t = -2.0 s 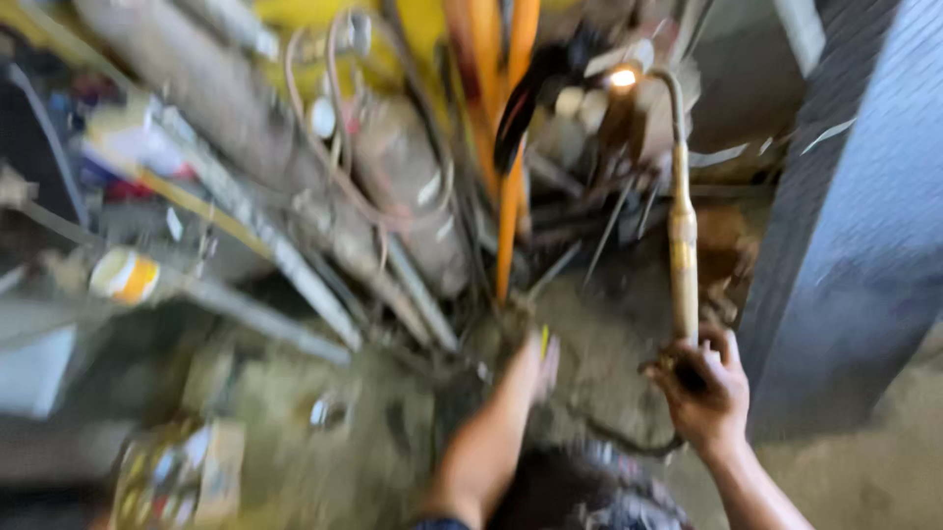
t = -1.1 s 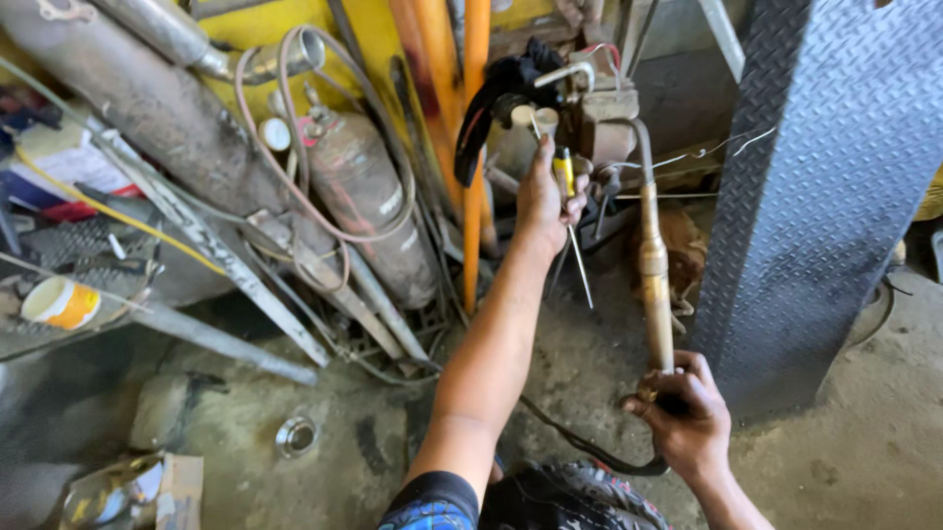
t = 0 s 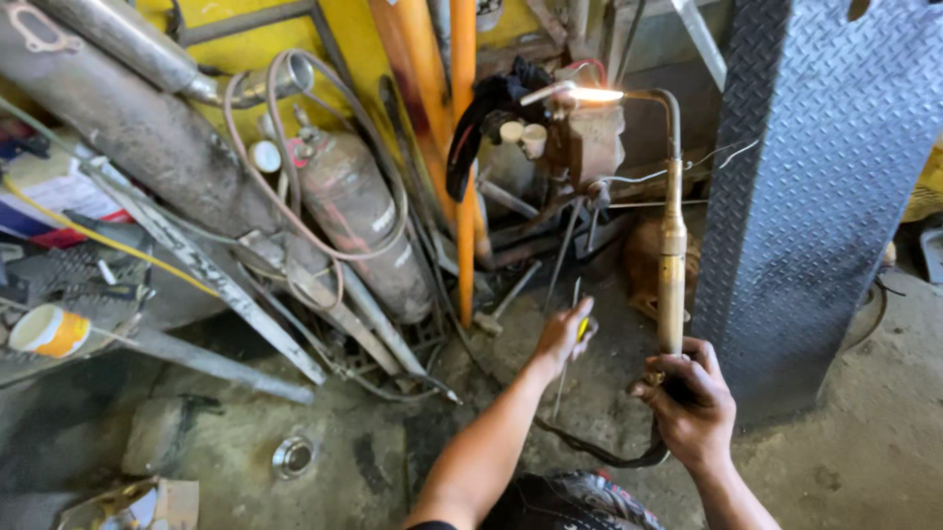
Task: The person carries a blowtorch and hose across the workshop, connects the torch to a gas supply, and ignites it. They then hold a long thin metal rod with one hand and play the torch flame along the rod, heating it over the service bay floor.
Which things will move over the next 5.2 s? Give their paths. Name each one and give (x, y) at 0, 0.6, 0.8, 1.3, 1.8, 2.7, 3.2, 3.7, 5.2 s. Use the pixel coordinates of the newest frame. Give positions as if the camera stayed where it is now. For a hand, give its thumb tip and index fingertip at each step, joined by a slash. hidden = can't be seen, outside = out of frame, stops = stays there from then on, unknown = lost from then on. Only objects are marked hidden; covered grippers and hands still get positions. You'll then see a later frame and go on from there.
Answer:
brass gas torch: (673, 240) (677, 248) (686, 252) (656, 291) (635, 287) (675, 300) (522, 338) (520, 326) (559, 333)
black gas hose: (607, 458) (619, 466) (625, 468) (605, 464) (593, 462) (521, 434) (520, 449) (577, 479) (560, 429)
yellow lighter: (584, 327) (651, 295) (661, 298) (564, 199) (571, 180) (510, 315) (484, 373) (498, 315) (441, 270)
thin metal filler rod: (567, 350) (636, 300) (646, 297) (568, 241) (576, 227) (465, 420) (468, 358) hidden (465, 292)
left hand: (592, 295)/(596, 327) (686, 307)/(687, 303) (695, 315)/(693, 314) (547, 164)/(577, 198) (554, 142)/(584, 174) (495, 429)/(489, 439) (501, 367)/(512, 355) (524, 299)/(522, 316) (442, 260)/(465, 246)
right hand: (631, 389)/(651, 365) (694, 383)/(697, 367) (703, 388)/(708, 375) (636, 427)/(654, 406) (625, 426)/(641, 402) (682, 396)/(696, 402) (590, 411)/(593, 395) (582, 376)/(579, 377) (630, 382)/(623, 394)

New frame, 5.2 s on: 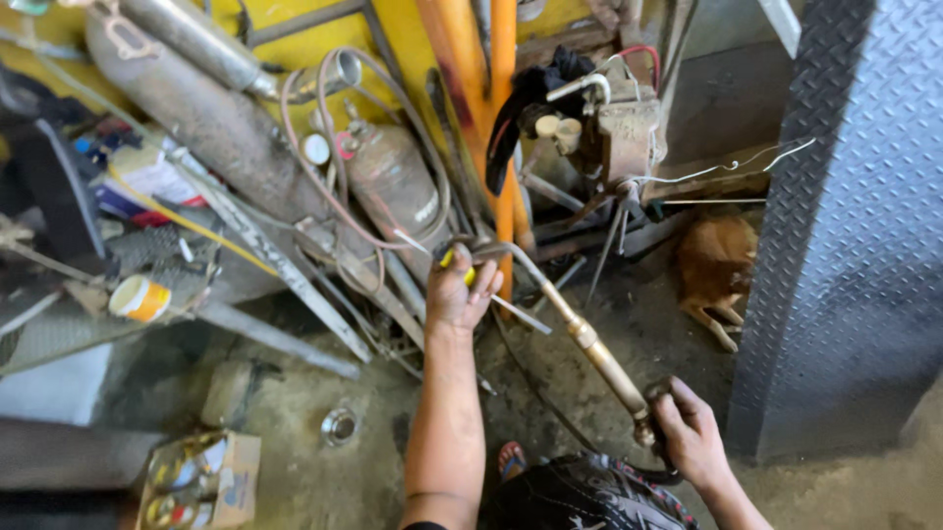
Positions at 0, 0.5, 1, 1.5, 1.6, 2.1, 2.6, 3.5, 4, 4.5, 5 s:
brass gas torch: (585, 336) (641, 346) (725, 430) (648, 309) (629, 299) (577, 277) (572, 293) (629, 235) (659, 244) (809, 341) (844, 354)
black gas hose: (578, 434) (576, 438) (526, 425) (525, 426) (534, 427) (539, 453) (567, 458) (598, 455) (617, 473) (665, 526) outside
yellow lighter: (455, 265) (487, 380) (463, 366) (440, 271) (443, 271) (456, 256) (461, 212) (544, 364) (676, 272) (829, 376) (865, 389)
thin metal filler rod: (479, 289) (477, 407) (458, 398) (441, 315) (445, 317) (458, 310) (473, 259) (542, 402) hidden hidden hidden
left hand: (456, 255)/(481, 242) (495, 345)/(502, 372) (468, 341)/(469, 352) (429, 265)/(453, 265) (430, 265)/(455, 265) (441, 247)/(459, 246) (440, 196)/(479, 217) (539, 327)/(552, 360) (699, 295)/(693, 299) (856, 399)/(824, 410) (892, 416)/(860, 426)
right hand: (657, 393)/(650, 405) (678, 450)/(681, 439) (660, 426)/(680, 412) (642, 416)/(652, 393) (634, 416)/(643, 390) (598, 408)/(607, 376) (598, 428)/(602, 401) (633, 371)/(636, 359) (648, 403)/(659, 380) (737, 503)/(755, 481) (760, 514)/(779, 495)

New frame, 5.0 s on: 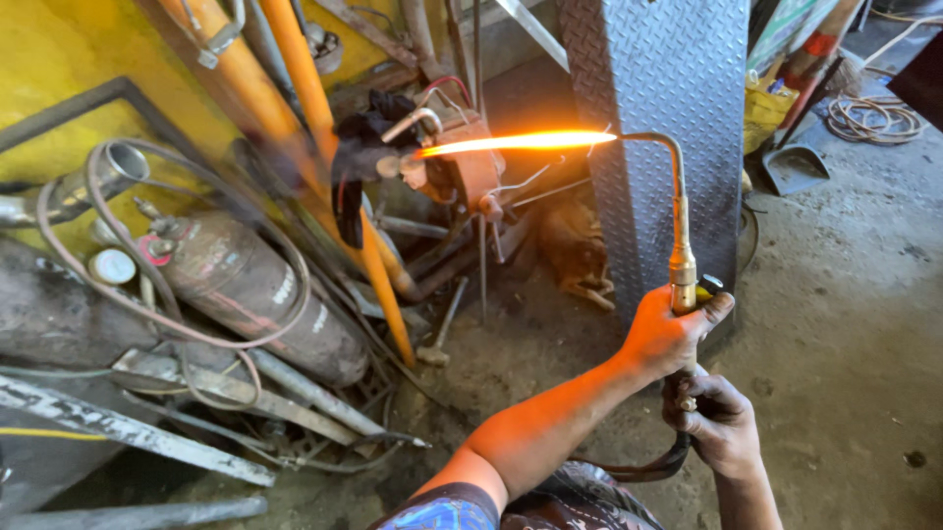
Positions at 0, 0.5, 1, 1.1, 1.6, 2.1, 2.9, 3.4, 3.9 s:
brass gas torch: (682, 269) (659, 263) (646, 282) (642, 280) (625, 279) (622, 279) stops
black gas hose: (637, 473) (628, 458) (623, 457) (622, 460) (616, 452) stops
yellow lighter: (706, 289) (683, 280) (670, 295) (666, 292) (649, 291) (646, 292) stops
left hand: (728, 300)/(714, 317) (704, 289)/(693, 295) (692, 303)/(681, 304) (688, 301)/(675, 305) (669, 297)/(656, 308) (666, 298)/(653, 309) (668, 295)/(649, 310) (665, 297)/(650, 312) (662, 293)/(647, 319)
right hand: (682, 419)/(687, 397) (708, 383)/(677, 350) (688, 367)/(665, 375) (684, 366)/(661, 369) (668, 365)/(653, 362) (664, 365)/(649, 361) stops

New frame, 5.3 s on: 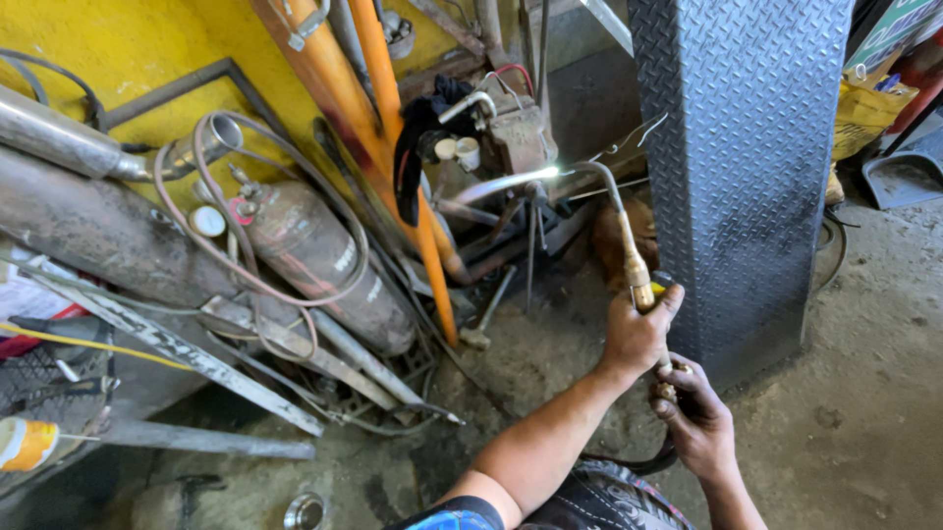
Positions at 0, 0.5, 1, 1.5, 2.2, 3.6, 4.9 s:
brass gas torch: (638, 275) (641, 277) (643, 278) (654, 284) (641, 277) (643, 286) (676, 267)
yellow lighter: (659, 286) (661, 288) (664, 289) (673, 300) (662, 289) (557, 214) (650, 315)
left hand: (681, 289)/(668, 317) (682, 292)/(670, 312) (685, 294)/(672, 325) (697, 301)/(681, 329) (685, 292)/(672, 324) (540, 195)/(564, 224) (642, 306)/(661, 320)
right hand: (656, 403)/(663, 374) (658, 407)/(666, 378) (660, 411)/(667, 381) (695, 376)/(678, 367) (684, 403)/(695, 358) (647, 424)/(654, 402) (664, 407)/(672, 383)

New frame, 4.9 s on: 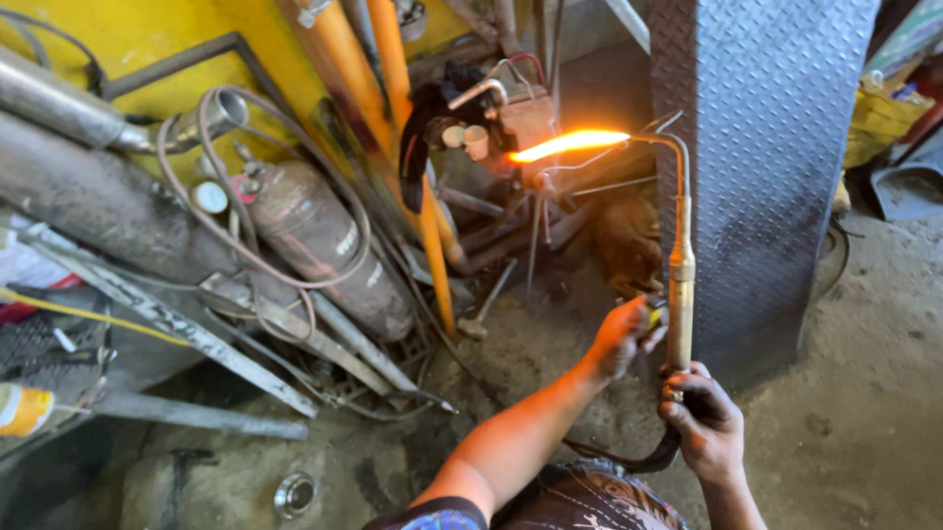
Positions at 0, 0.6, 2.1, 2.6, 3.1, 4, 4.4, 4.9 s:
brass gas torch: (682, 268) (703, 261) (695, 259) (695, 257) (692, 263) (686, 275) (682, 270) (646, 270)
black gas hose: (626, 464) (650, 462) (644, 458) (643, 458) (639, 464) (636, 455) (635, 450) (608, 454)
yellow lighter: (653, 315) (726, 281) (719, 278) (719, 277) (716, 283) (711, 295) (708, 287) (668, 284)
left hand: (645, 306)/(663, 320) (749, 294)/(723, 317) (744, 290)/(723, 311) (743, 290)/(722, 312) (739, 297)/(718, 316) (733, 307)/(713, 321) (729, 300)/(707, 314) (688, 294)/(668, 311)
right hand: (661, 407)/(671, 384) (701, 409)/(704, 381) (700, 410)/(697, 381) (699, 408)/(695, 380) (695, 414)/(692, 384) (712, 377)/(692, 370) (712, 371)/(691, 359) (676, 367)/(660, 362)

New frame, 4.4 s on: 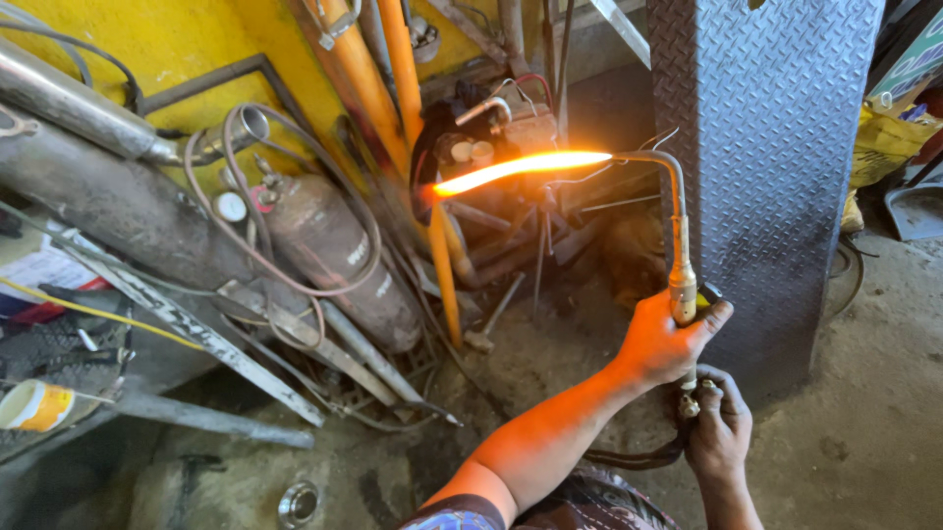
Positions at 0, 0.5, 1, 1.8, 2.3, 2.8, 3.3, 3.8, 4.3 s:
brass gas torch: (682, 281) (646, 281) (633, 276) (631, 276) (621, 277) (612, 274) (602, 270) (603, 271) (611, 273)
black gas hose: (637, 461) (610, 465) stops
yellow lighter: (706, 297) (667, 294) (649, 287) (649, 285) (639, 286) (631, 282) (620, 278) (621, 278) (629, 280)
left hand: (726, 310)/(705, 324) (686, 304)/(667, 321) (668, 297)/(651, 312) (666, 296)/(645, 323) (658, 295)/(646, 314) (648, 290)/(641, 311) (637, 286)/(630, 308) (639, 287)/(635, 303) (647, 290)/(638, 310)
right hand: (713, 382)/(693, 371) (678, 379)/(662, 373) (668, 376)/(652, 368) (666, 375)/(650, 367) (660, 372)/(646, 366) (651, 386)/(652, 360) (628, 393)/(629, 377) (629, 394)/(629, 377) (658, 373)/(645, 352)

